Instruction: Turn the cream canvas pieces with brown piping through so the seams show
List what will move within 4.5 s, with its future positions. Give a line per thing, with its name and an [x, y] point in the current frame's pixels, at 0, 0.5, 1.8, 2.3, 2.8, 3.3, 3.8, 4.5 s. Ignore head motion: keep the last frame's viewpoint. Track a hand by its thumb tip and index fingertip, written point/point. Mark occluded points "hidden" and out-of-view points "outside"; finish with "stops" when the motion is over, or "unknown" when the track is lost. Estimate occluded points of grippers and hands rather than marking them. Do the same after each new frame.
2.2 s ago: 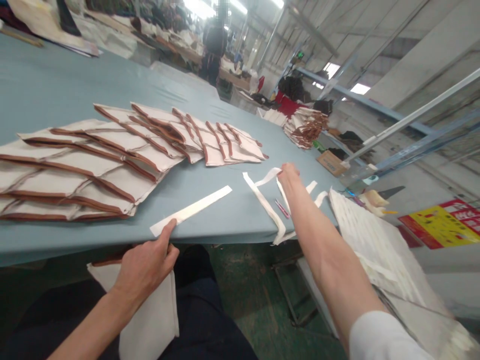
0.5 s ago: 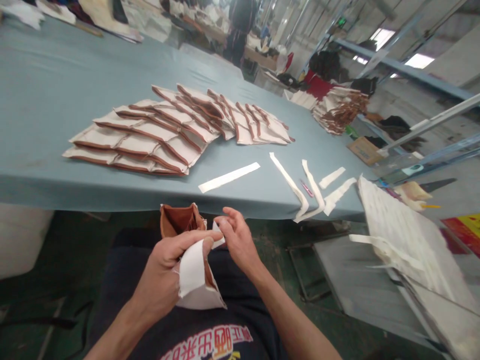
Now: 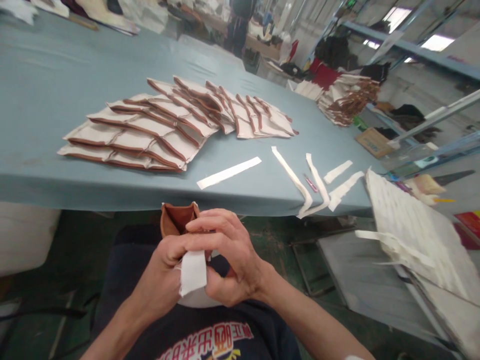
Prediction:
cream canvas piece with brown piping: [186, 255] [185, 259] [149, 256] [146, 252] stops
white fabric strip: [193, 270] [209, 225] [175, 266] stops
left hand: [222, 252]/[212, 272] [169, 231]/[184, 240] [150, 261]/[169, 265] [166, 267]/[167, 265] [168, 266]/[166, 265] [168, 257]/[167, 265] [171, 264]/[168, 267] [171, 255]/[169, 264]
right hand: [205, 266]/[182, 248] [214, 209]/[205, 224] [174, 258]/[181, 271] [172, 254]/[178, 266] stops

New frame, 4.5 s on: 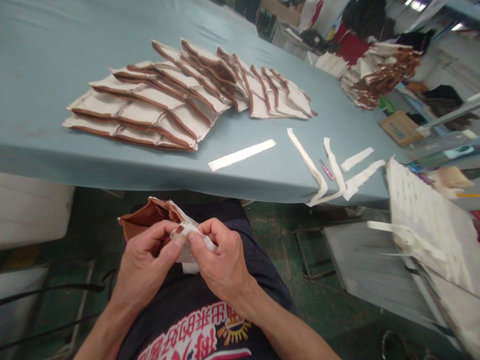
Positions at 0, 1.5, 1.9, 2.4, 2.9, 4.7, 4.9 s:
cream canvas piece with brown piping: [161, 229] [168, 236] [171, 232] [167, 231] [177, 250] [177, 246] [179, 251]
white fabric strip: [188, 244] [199, 266] [200, 260] [197, 248] [203, 277] [193, 298] [199, 301]
left hand: [185, 234]/[183, 243] [182, 245]/[194, 249] [195, 244]/[206, 248] [187, 242]/[194, 252] [181, 233]/[185, 248] [161, 245]/[178, 234] [172, 242]/[171, 256]
right hand: [189, 233]/[195, 245] [176, 244]/[196, 241] [199, 229]/[199, 235] [204, 227]/[194, 220] [203, 214]/[201, 203] [189, 250]/[198, 250] [206, 246]/[204, 254]

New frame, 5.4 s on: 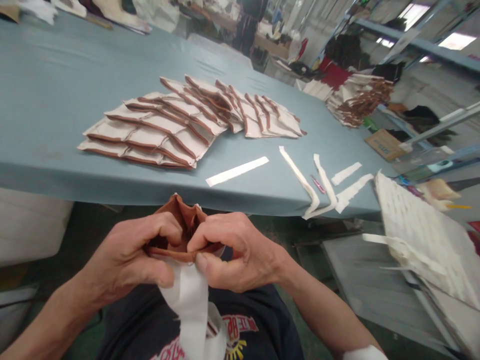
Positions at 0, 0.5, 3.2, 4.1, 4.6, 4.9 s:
cream canvas piece with brown piping: [181, 260] [196, 254] [206, 280] [191, 282] stops
left hand: [175, 275]/[171, 257] [194, 251]/[162, 271] [205, 231]/[196, 259] [192, 229]/[187, 256] [190, 229]/[185, 255] [189, 231]/[183, 257]
right hand: [203, 257]/[197, 267] [203, 257]/[203, 265] [217, 256]/[228, 241] [194, 248]/[210, 241] [202, 240]/[208, 244] [204, 238]/[209, 244]

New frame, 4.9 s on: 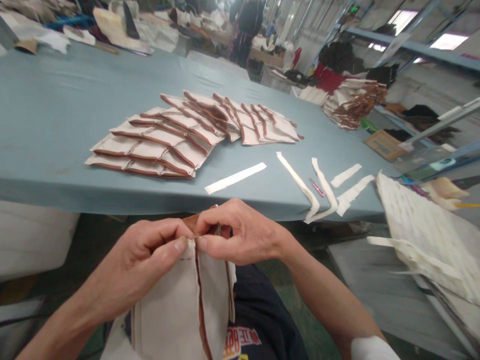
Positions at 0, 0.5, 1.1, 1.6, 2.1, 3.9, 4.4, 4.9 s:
cream canvas piece with brown piping: [185, 292] [184, 294] [182, 297] [179, 301] [179, 302] [195, 297] [196, 291] [199, 287]
left hand: [186, 239]/[181, 265] [196, 246]/[180, 263] [186, 247]/[177, 266] [177, 250]/[172, 266] [174, 249]/[172, 261] unknown
right hand: [200, 246]/[205, 251] [196, 246]/[208, 250] [194, 247]/[194, 241] [185, 255]/[200, 253] [192, 248]/[194, 249] [201, 257]/[198, 260] [206, 254]/[214, 255] [200, 239]/[209, 253]

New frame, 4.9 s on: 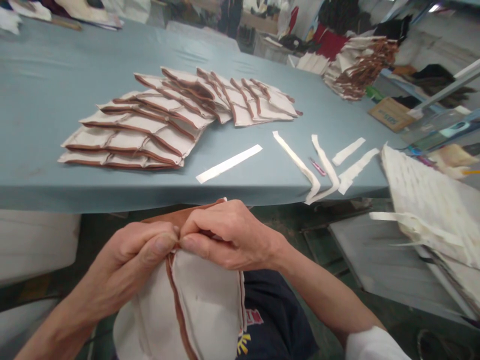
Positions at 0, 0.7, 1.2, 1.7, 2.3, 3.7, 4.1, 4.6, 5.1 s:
cream canvas piece with brown piping: [184, 288] [178, 294] [183, 285] [208, 259] [219, 260] [206, 268] [201, 272] [205, 270] [212, 271]
left hand: [174, 229]/[152, 265] [174, 261]/[156, 289] unknown
right hand: [181, 236]/[194, 250] [189, 256]/[192, 260] [192, 264]/[209, 245] [214, 245]/[235, 251] [211, 234]/[224, 235] [205, 249]/[213, 250] [201, 251]/[208, 250] [202, 248]/[208, 247] [206, 247]/[212, 248]

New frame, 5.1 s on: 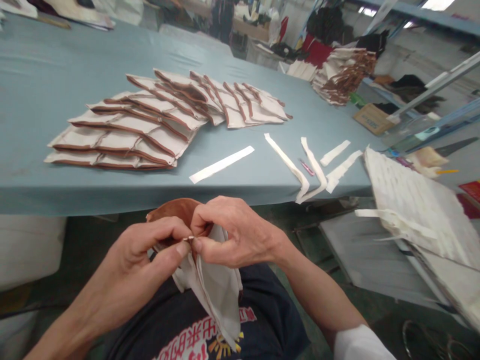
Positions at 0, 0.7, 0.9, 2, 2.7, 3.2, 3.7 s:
left hand: [187, 241]/[188, 263] [186, 243]/[189, 255] [186, 242]/[189, 254] [163, 252]/[186, 253] [164, 259]/[180, 251] [174, 249]/[185, 254] unknown
right hand: [198, 243]/[204, 243] [204, 239]/[202, 243] [204, 242]/[203, 242] [192, 249]/[197, 250] [193, 251]/[191, 254] [205, 249]/[197, 253] [204, 245]/[199, 251]

